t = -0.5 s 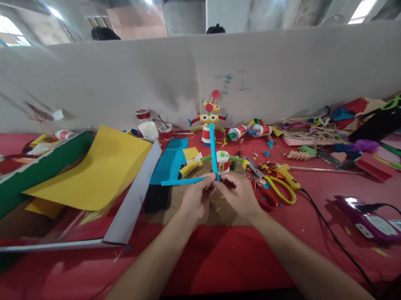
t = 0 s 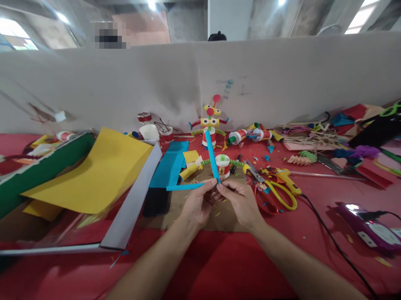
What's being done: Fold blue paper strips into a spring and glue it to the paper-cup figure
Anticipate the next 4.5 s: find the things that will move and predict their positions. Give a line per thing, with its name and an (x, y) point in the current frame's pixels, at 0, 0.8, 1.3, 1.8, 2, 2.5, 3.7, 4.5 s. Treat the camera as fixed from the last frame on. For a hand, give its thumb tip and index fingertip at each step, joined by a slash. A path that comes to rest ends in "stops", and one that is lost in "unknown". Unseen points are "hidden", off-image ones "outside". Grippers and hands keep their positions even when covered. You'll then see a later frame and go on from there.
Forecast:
right hand: (217, 185)/(214, 191) (222, 180)/(219, 186) (220, 183)/(216, 186) (220, 185)/(214, 189) (219, 186)/(213, 188) (220, 182)/(217, 188) (223, 177)/(223, 184) (222, 181)/(218, 181)

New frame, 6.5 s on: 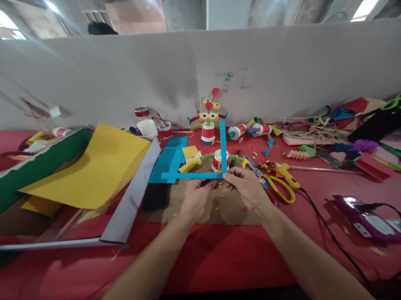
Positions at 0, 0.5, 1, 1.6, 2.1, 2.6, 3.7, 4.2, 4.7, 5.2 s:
joined blue paper strips: (224, 174) (220, 177) (219, 177) (216, 172) (217, 175) (218, 176) (220, 173) (219, 173) (217, 175) (215, 174)
left hand: (221, 181)/(221, 177) (220, 179)/(218, 178) (219, 177)/(217, 176) (216, 174)/(215, 174) (216, 173)/(214, 175) (218, 174)/(216, 175) (216, 174)/(214, 175) (216, 174)/(214, 176) (214, 176)/(213, 175) (213, 174)/(212, 175)
right hand: (222, 175)/(224, 179) (218, 177)/(220, 181) (218, 177)/(215, 179) (219, 177)/(215, 173) (220, 175)/(219, 178) (222, 174)/(221, 177) (219, 174)/(214, 175) (220, 174)/(218, 174) (216, 178)/(213, 177) (215, 181)/(210, 176)

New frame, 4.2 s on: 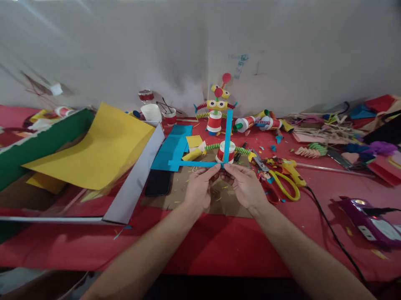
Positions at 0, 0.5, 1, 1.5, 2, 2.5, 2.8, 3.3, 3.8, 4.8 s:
right hand: (225, 165)/(223, 165) (221, 169)/(218, 167) (219, 171)/(215, 166) (221, 170)/(215, 164) (221, 168)/(215, 164) (221, 170)/(221, 165) (225, 167)/(226, 163) stops

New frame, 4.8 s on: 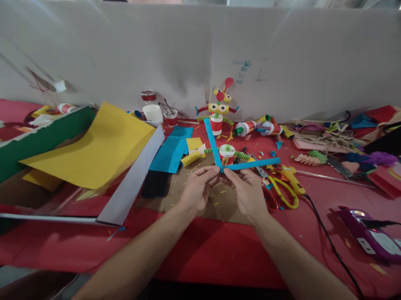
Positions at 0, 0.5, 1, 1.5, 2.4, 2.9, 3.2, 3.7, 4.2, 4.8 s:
left hand: (219, 169)/(218, 168) (221, 169)/(220, 168) (221, 170)/(221, 168) (218, 169)/(215, 169) (222, 172)/(220, 173) (225, 176)/(223, 171) (226, 177)/(224, 167) (223, 175)/(223, 172) (226, 176)/(225, 170) (218, 167)/(220, 173)
right hand: (226, 169)/(225, 167) (225, 168)/(224, 168) (223, 171)/(221, 170) (221, 173)/(221, 170) (224, 172)/(223, 172) (226, 172)/(226, 172) (226, 171)/(227, 171) (223, 173)/(222, 176) (225, 171)/(224, 176) (221, 174)/(217, 173)

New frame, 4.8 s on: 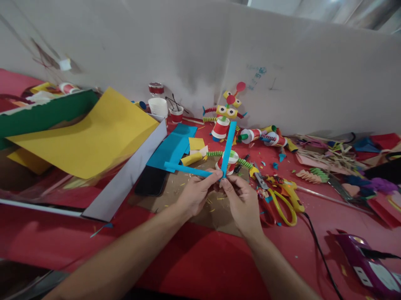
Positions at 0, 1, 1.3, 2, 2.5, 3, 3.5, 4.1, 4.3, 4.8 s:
left hand: (221, 173)/(222, 180) (219, 173)/(220, 178) (219, 173)/(220, 177) (220, 172)/(221, 179) (220, 172)/(222, 176) (224, 181)/(226, 173) (223, 177)/(224, 180) stops

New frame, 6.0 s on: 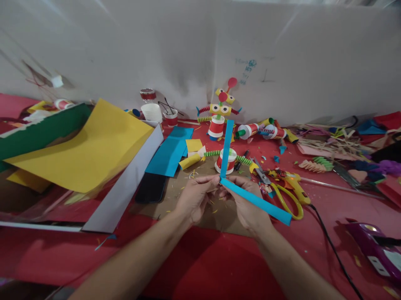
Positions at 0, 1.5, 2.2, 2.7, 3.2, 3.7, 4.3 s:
left hand: (221, 178)/(225, 181) (223, 175)/(221, 181) (217, 170)/(220, 178) (226, 179)/(228, 184) stops
right hand: (222, 180)/(219, 182) (221, 181)/(220, 183) (222, 179)/(218, 180) (224, 179)/(220, 180) (227, 180)/(225, 177) (227, 177)/(224, 182) (229, 173)/(224, 179)

